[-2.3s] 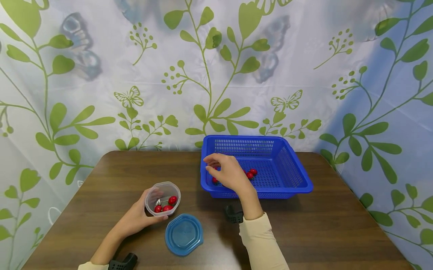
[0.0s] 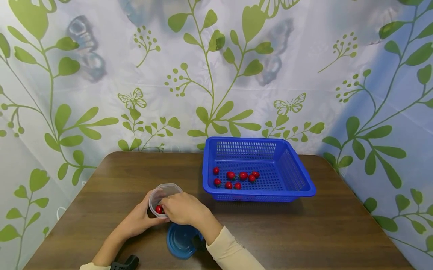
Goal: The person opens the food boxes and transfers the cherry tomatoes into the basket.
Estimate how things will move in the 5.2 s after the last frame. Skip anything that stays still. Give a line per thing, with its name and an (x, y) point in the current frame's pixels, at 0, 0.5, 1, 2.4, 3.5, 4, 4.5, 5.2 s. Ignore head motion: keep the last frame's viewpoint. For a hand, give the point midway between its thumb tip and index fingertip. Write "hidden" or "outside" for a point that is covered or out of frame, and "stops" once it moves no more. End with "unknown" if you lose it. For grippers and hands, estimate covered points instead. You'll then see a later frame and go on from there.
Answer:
red cherry tomato: hidden hidden hidden (164, 200) (193, 178) (209, 170) (226, 163) (241, 162)
right hand: (166, 209) (165, 210) (164, 209) (163, 201) (193, 180) (211, 173) (227, 165) (241, 163)

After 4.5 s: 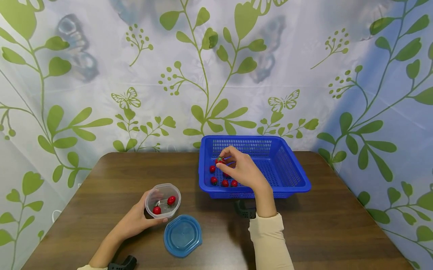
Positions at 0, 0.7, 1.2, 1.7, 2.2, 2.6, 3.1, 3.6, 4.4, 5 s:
red cherry tomato: (220, 161) (235, 160) (234, 167) (221, 158) stops
right hand: (222, 163) (236, 161) (237, 161) (231, 161) (208, 165) (194, 171) (179, 182) (163, 200) (157, 211) (156, 211)

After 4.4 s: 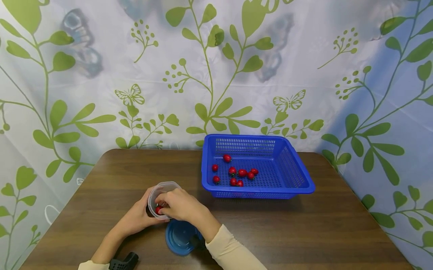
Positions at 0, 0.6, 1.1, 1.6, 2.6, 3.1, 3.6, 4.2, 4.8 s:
red cherry tomato: (160, 210) (160, 207) (159, 208) (158, 208) (169, 187) (182, 178) (198, 168) (218, 162) (231, 161)
right hand: (159, 209) (159, 209) (158, 209) (157, 208) (170, 187) (183, 177) (200, 167) (220, 162) (234, 161)

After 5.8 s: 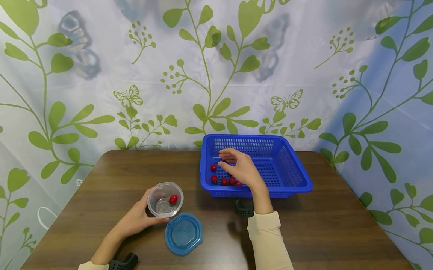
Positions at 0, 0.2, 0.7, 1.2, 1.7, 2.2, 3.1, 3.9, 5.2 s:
red cherry tomato: (173, 200) (173, 200) (173, 200) (173, 200) hidden hidden hidden (161, 205) (168, 183)
right hand: (222, 159) (215, 161) (190, 172) (170, 189) (167, 201) (164, 203) (164, 203) (162, 210) (170, 185)

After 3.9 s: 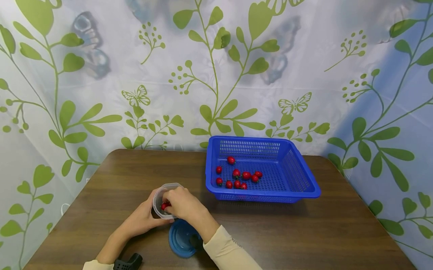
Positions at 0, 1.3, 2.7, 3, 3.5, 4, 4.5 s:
red cherry tomato: (166, 205) (174, 183) (221, 162) (232, 160) (250, 162) (251, 164) (246, 181)
right hand: (166, 210) (175, 186) (224, 166) (235, 164) (252, 164) stops

